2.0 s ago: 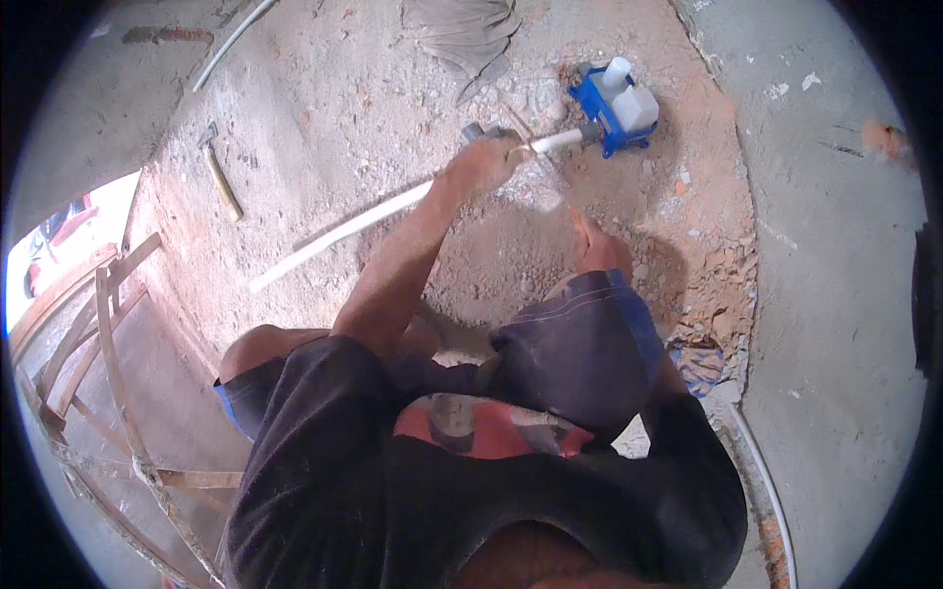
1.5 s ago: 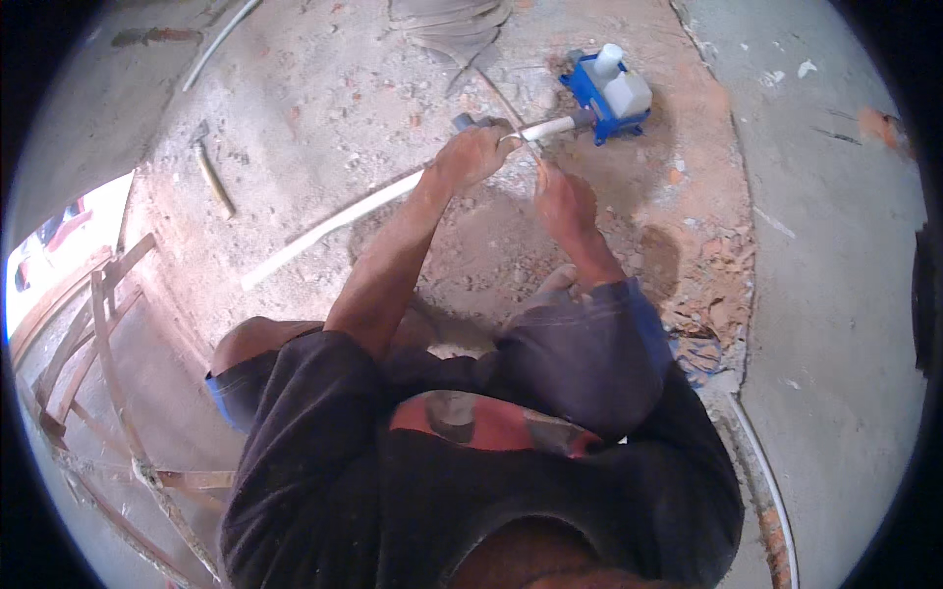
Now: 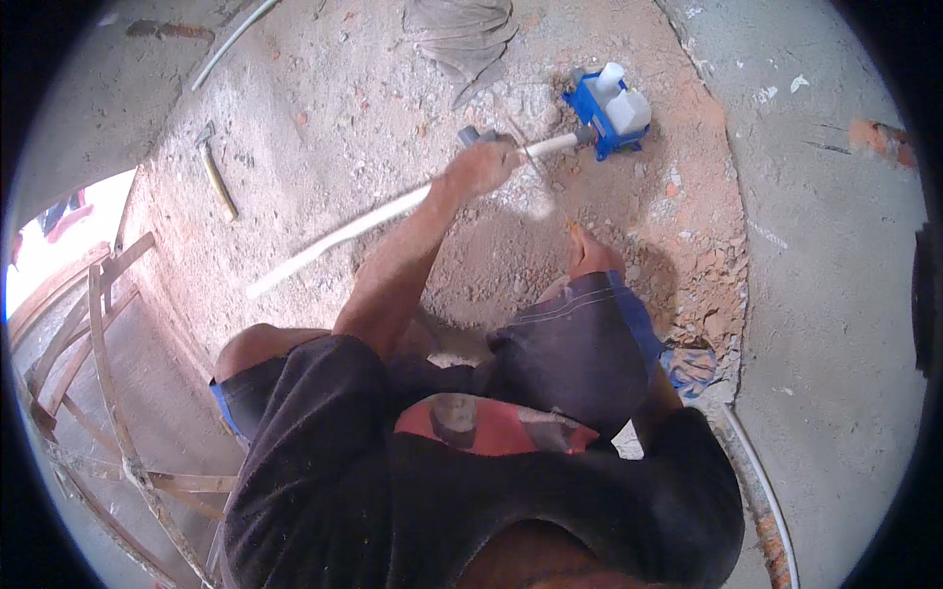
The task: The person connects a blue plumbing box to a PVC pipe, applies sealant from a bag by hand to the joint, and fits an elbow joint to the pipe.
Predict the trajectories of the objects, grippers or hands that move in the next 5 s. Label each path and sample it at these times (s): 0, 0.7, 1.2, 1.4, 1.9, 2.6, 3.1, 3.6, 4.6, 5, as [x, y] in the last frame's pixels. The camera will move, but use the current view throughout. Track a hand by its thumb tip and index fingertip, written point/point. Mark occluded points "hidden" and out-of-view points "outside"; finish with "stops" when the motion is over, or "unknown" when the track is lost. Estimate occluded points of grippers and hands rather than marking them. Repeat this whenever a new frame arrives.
blue plumbing box with white cover: [610, 112] [609, 106] [606, 106] [610, 106] [632, 129] [613, 110] [633, 130] [622, 116] [612, 105] [613, 105]
long white PVC pipe: [407, 202] [410, 206] [408, 204] [411, 206] [425, 226] [411, 219] [422, 230] [417, 215] [407, 224] [408, 211]
hacksaw blade with orange handle: [544, 178] [547, 176] [521, 138] [548, 179] [543, 162] [554, 192] [542, 161] [532, 145] [540, 163] [529, 145]
left hand: [523, 148]/[510, 148] [527, 147]/[515, 146] [525, 156]/[515, 150] [528, 149]/[519, 146] [548, 187]/[538, 184] [531, 158]/[522, 152] [549, 186]/[541, 181] [541, 173]/[530, 173] [535, 160]/[527, 154] [526, 162]/[517, 158]
right hand: [574, 236]/[574, 232] [573, 222]/[573, 218] [551, 197]/[553, 188] [573, 224]/[571, 222] [571, 216]/[573, 214] [583, 246]/[582, 244] [568, 212]/[569, 206] [561, 208]/[561, 197] [565, 206]/[564, 200] [560, 219]/[562, 212]

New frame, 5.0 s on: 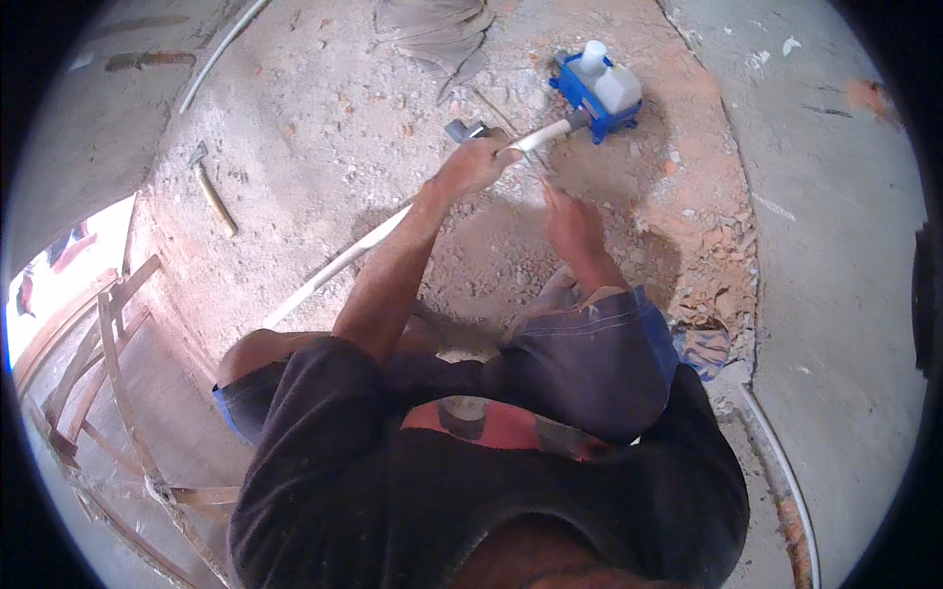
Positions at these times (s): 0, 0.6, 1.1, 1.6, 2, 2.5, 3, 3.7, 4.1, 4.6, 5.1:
long white PVC pipe: [401, 216] [400, 227] [397, 216] [401, 226] [398, 234] [398, 219] [399, 225] [395, 229] [397, 225] [387, 247] [385, 242]
hacksaw blade with orange handle: [517, 138] [522, 148] [520, 135] [540, 170] [529, 154] [512, 129] [539, 171] [534, 162] [536, 165] [536, 162] [510, 123]
right hand: [556, 212]/[558, 204] [562, 214]/[562, 206] [551, 200]/[553, 187] [565, 223]/[565, 215] [560, 215]/[559, 205] [545, 194]/[552, 188] [564, 219]/[564, 214] [561, 211]/[560, 202] [567, 214]/[565, 210] [565, 221]/[563, 209] [551, 187]/[550, 175]

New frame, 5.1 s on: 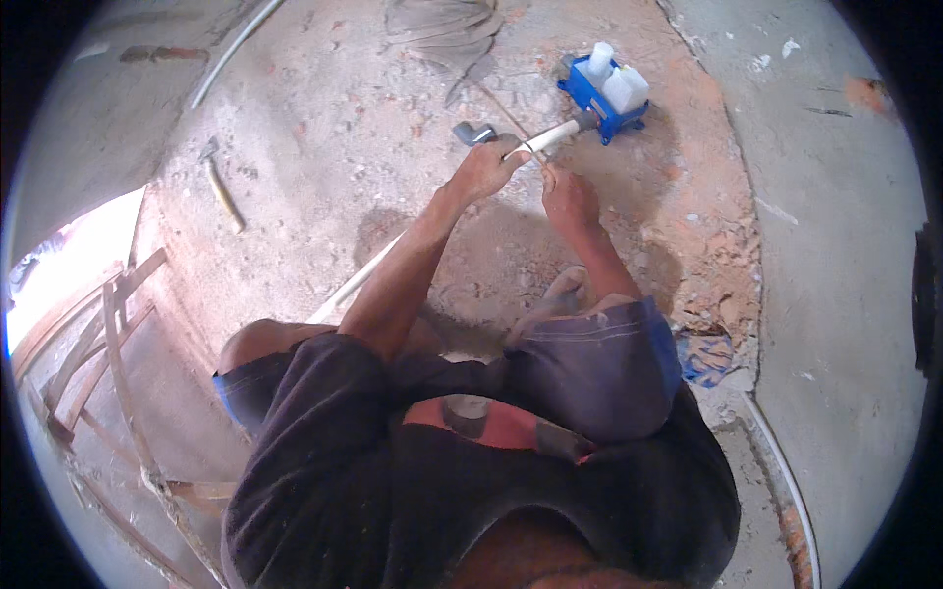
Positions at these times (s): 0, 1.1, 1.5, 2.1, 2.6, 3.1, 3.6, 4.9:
long white PVC pipe: [393, 243] [549, 179] [357, 312] [407, 245] [517, 159] [428, 237] [366, 292] [430, 218]
hacksaw blade with orange handle: [517, 128] [528, 152] [511, 120] [524, 137] [532, 136] [607, 163] [605, 188] [605, 188]
left hand: [531, 154]/[521, 156] [549, 183]/[541, 186] [537, 166]/[532, 160] [536, 165]/[527, 154] [533, 162]/[523, 152] [533, 160]/[523, 150] [535, 157]/[521, 140] [524, 152]/[512, 133]
right hand: [557, 191]/[557, 179] [571, 200]/[572, 199] [551, 175]/[549, 171] [557, 193]/[557, 189] [578, 190]/[576, 183] [619, 226]/[623, 215] [595, 97]/[638, 64] [589, 89]/[631, 64]

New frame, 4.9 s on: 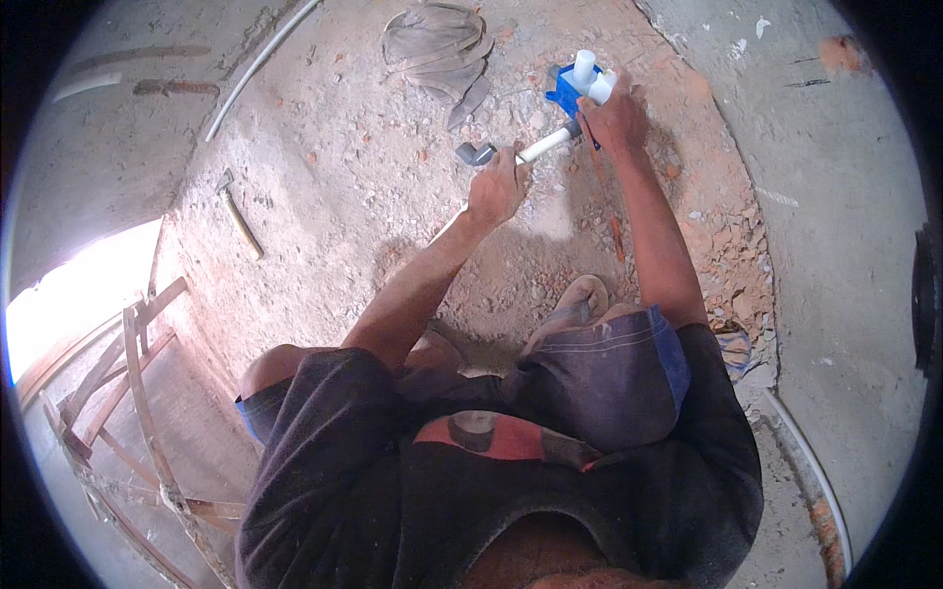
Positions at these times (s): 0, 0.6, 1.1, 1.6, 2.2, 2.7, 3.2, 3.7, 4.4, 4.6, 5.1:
long white PVC pipe: [439, 234] [452, 217] [463, 204] [512, 165] [445, 257] [445, 232] [379, 259] stops
gray elbow joint: [473, 155] [473, 155] [473, 155] [473, 155] [473, 155] [473, 155] [475, 151] [485, 157] [502, 167] stops
left hand: [526, 166]/[514, 148] [532, 166]/[515, 149] [529, 170]/[525, 163] [524, 168]/[514, 154] [519, 156]/[527, 182] [511, 174]/[512, 190] [480, 156]/[462, 141] [490, 158]/[477, 158] [502, 157]/[503, 162] [504, 159]/[507, 163] [513, 159]/[510, 162]

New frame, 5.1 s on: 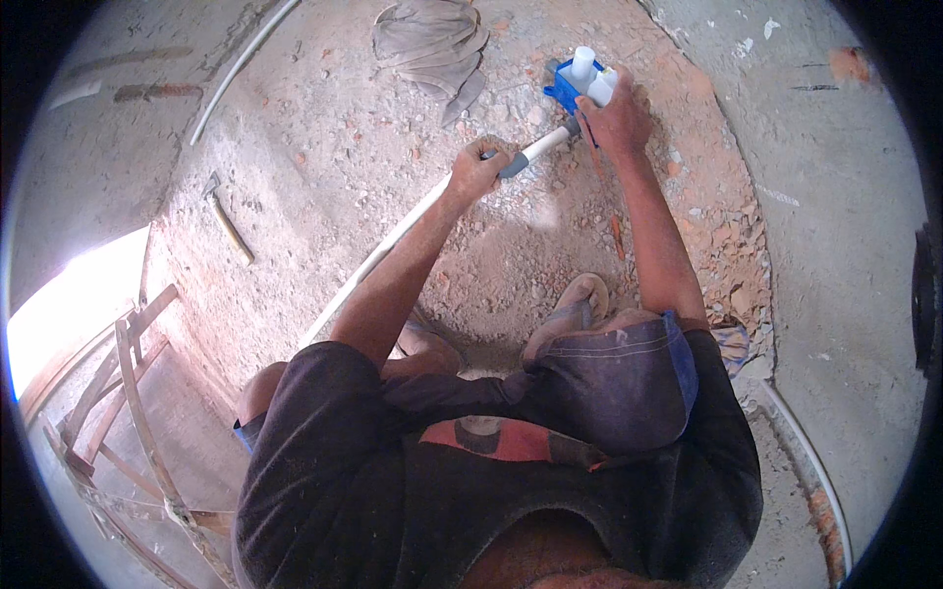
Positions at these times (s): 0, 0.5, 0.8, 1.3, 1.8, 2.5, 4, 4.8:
blue plumbing box with white cover: [584, 88] [584, 90] [586, 93] [593, 95] [595, 98] [714, 135] [666, 310] [769, 306]
gray elbow joint: [508, 166] [510, 169] [504, 162] [504, 156] [472, 138] outside hidden outside
left hand: [511, 157]/[508, 160] [518, 166]/[509, 165] [525, 167]/[511, 162] [526, 165]/[515, 154] [501, 140]/[491, 131] outside/[475, 6] [243, 37]/[255, 50] outside/[625, 16]
right hand: [585, 100]/[621, 70] [582, 101]/[615, 74] [583, 96]/[617, 74] [606, 63]/[610, 80] [610, 69]/[597, 81] [748, 150]/[720, 106] [711, 301]/[676, 198] [792, 347]/[789, 293]

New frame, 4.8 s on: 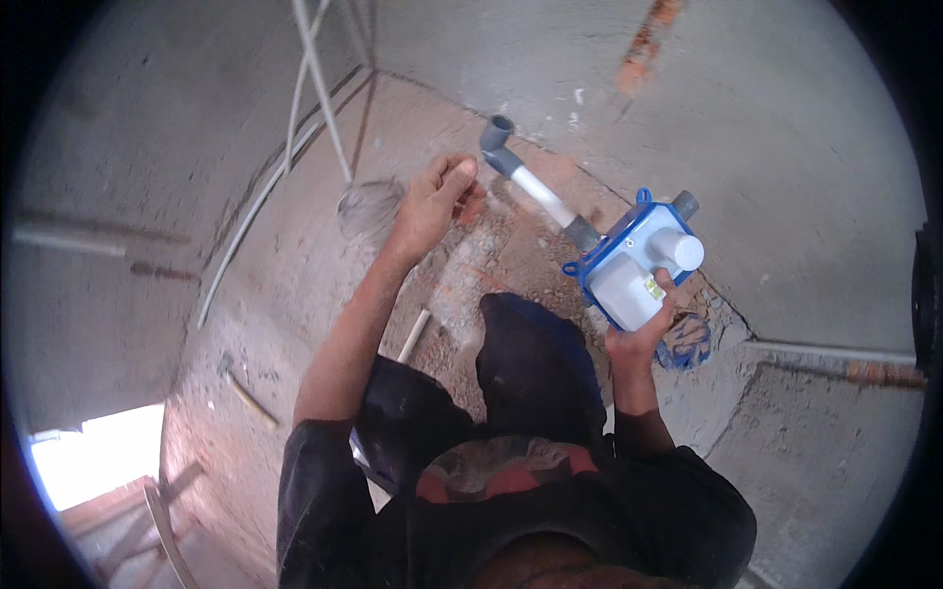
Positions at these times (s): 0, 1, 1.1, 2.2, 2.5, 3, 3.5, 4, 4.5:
blue plumbing box with white cover: [638, 267] [748, 296] [749, 299] [706, 282] [629, 251] [592, 252] [583, 263] [556, 276] [545, 268]
gray elbow joint: [497, 146] [776, 207] [776, 208] [618, 161] [479, 196] [398, 197] [399, 194] [397, 197] [394, 205]
left hand: [466, 165]/[475, 170] [480, 180]/[483, 191] [480, 182]/[484, 192] [512, 190]/[506, 178] [480, 149]/[493, 157] [424, 167]/[420, 197] [415, 184]/[418, 207] [409, 197]/[410, 211] [419, 195]/[411, 212]
right hand: [666, 274]/[650, 251] [755, 303]/[750, 322] [758, 304]/[754, 321] [728, 296]/[716, 279] [659, 252]/[641, 231] [613, 257]/[597, 225] [603, 274]/[591, 245] [569, 287]/[583, 229] [556, 278]/[578, 222]

